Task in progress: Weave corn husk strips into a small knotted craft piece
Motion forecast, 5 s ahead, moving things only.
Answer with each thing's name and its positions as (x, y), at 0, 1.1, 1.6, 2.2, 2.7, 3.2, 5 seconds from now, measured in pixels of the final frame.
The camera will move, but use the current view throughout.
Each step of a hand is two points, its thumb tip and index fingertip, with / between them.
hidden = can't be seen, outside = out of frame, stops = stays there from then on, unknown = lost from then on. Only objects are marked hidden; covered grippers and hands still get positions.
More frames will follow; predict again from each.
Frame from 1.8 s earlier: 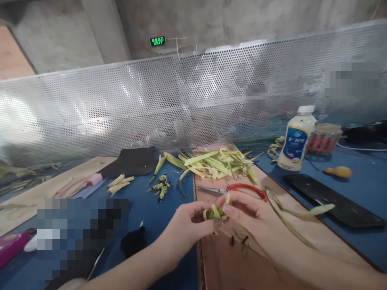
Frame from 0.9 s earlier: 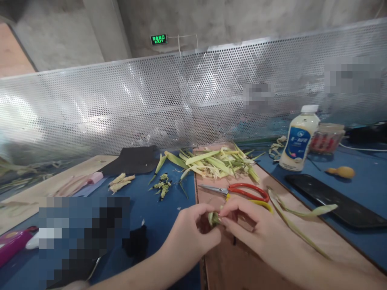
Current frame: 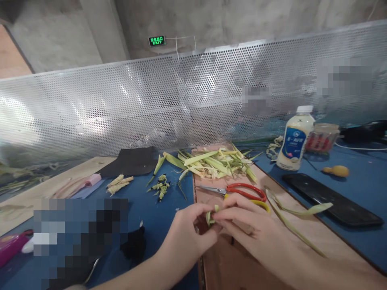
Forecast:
small knotted green corn husk piece: (210, 217) (213, 220) (210, 214) (212, 212) (218, 220) (218, 220) (213, 206)
left hand: (219, 226)/(221, 221) (219, 230)/(215, 221) (219, 222)/(214, 219) (219, 220)/(214, 208) (218, 211)/(215, 215) (218, 214)/(216, 214) (212, 205)/(212, 200)
right hand: (224, 219)/(215, 225) (223, 220)/(222, 231) (226, 215)/(215, 218) (220, 212)/(221, 217) stops

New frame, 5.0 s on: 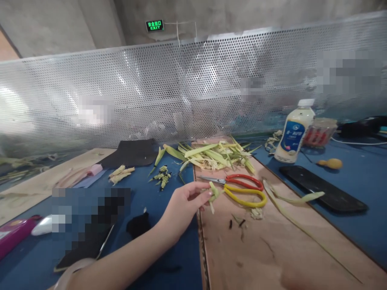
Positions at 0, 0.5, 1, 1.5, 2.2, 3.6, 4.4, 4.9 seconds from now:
small knotted green corn husk piece: (214, 194) (214, 194) (213, 190) (216, 202) (209, 199) stops
left hand: (214, 192)/(213, 189) (214, 193)/(214, 189) (212, 191)/(213, 189) (215, 196)/(208, 197) (206, 187)/(203, 196) (199, 182)/(196, 191) (198, 184)/(197, 192) (205, 184)/(207, 192)

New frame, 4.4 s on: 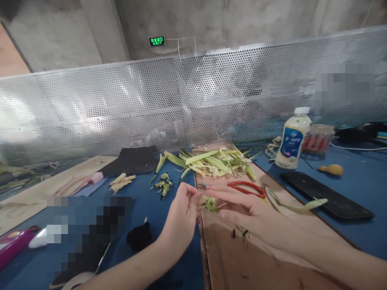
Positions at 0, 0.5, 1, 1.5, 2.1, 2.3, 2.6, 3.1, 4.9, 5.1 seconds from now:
small knotted green corn husk piece: (210, 204) (212, 205) (212, 207) (214, 198) (212, 204) (211, 206) (210, 205) (211, 205) (220, 200) (217, 199)
left hand: (199, 191)/(198, 200) (206, 191)/(208, 199) (206, 194)/(204, 204) (213, 201)/(210, 200) (208, 192)/(207, 206) (206, 193)/(204, 204) (202, 193)/(200, 204) (202, 190)/(198, 201) (215, 204)/(214, 219) (214, 203)/(213, 217)
right hand: (219, 214)/(205, 192) (221, 213)/(204, 189) (219, 213)/(204, 189) (225, 204)/(211, 182) (222, 213)/(206, 186) (221, 218)/(205, 188) (221, 213)/(207, 182) (221, 214)/(207, 185) (231, 200)/(222, 186) (225, 203)/(227, 205)

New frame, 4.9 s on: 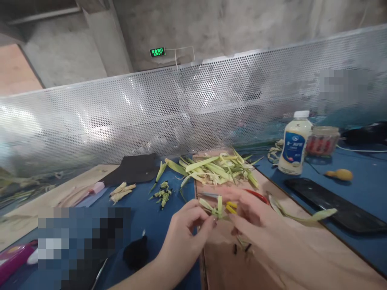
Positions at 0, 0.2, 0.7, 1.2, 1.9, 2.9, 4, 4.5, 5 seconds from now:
small knotted green corn husk piece: (218, 213) (215, 212) (217, 217) (216, 219) (221, 221) (225, 222) (226, 230) (222, 229) (221, 232)
left hand: (213, 217)/(212, 234) (212, 217)/(211, 232) (212, 218)/(213, 233) (211, 218)/(210, 233) (218, 225)/(218, 239) (217, 226)/(218, 244) (215, 229)/(217, 244) (223, 237)/(222, 218) (225, 242)/(219, 232)
right hand: (229, 212)/(220, 196) (224, 215)/(226, 218) (225, 222)/(224, 233) (223, 226)/(224, 234) (218, 230)/(220, 222) (221, 230)/(224, 233) (220, 219)/(226, 231) (221, 218)/(225, 225) (222, 221)/(230, 233)

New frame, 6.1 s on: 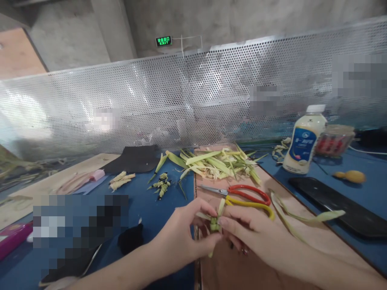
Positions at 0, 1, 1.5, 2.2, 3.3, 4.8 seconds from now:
small knotted green corn husk piece: (215, 224) (217, 217) (223, 214) (223, 214) (213, 207) (221, 214)
left hand: (220, 235)/(216, 220) (221, 229)/(220, 217) (219, 223)/(213, 217) (211, 219)/(211, 229) (220, 214)/(214, 214) (229, 225)/(234, 228)
right hand: (218, 219)/(234, 243) (216, 222)/(217, 211) (218, 221)/(220, 214) (218, 218)/(223, 218) (223, 208)/(220, 202) (222, 205)/(212, 210)

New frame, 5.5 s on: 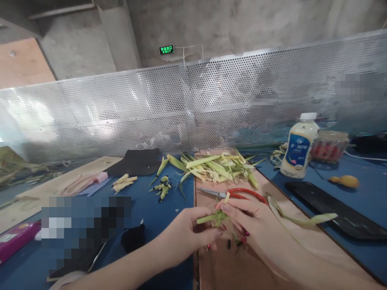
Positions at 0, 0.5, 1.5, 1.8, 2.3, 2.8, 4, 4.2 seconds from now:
left hand: (224, 234)/(227, 234) (216, 211)/(213, 231) (214, 210)/(211, 231) (210, 205)/(211, 225) (223, 229)/(224, 232) (224, 232)/(227, 232) (213, 207)/(207, 231) (212, 206)/(206, 229)
right hand: (220, 204)/(223, 223) (218, 209)/(211, 202) (217, 213)/(211, 213) (217, 213)/(210, 209) (216, 213)/(210, 215) (218, 209)/(219, 224) (216, 217)/(221, 232) (217, 217)/(222, 233)

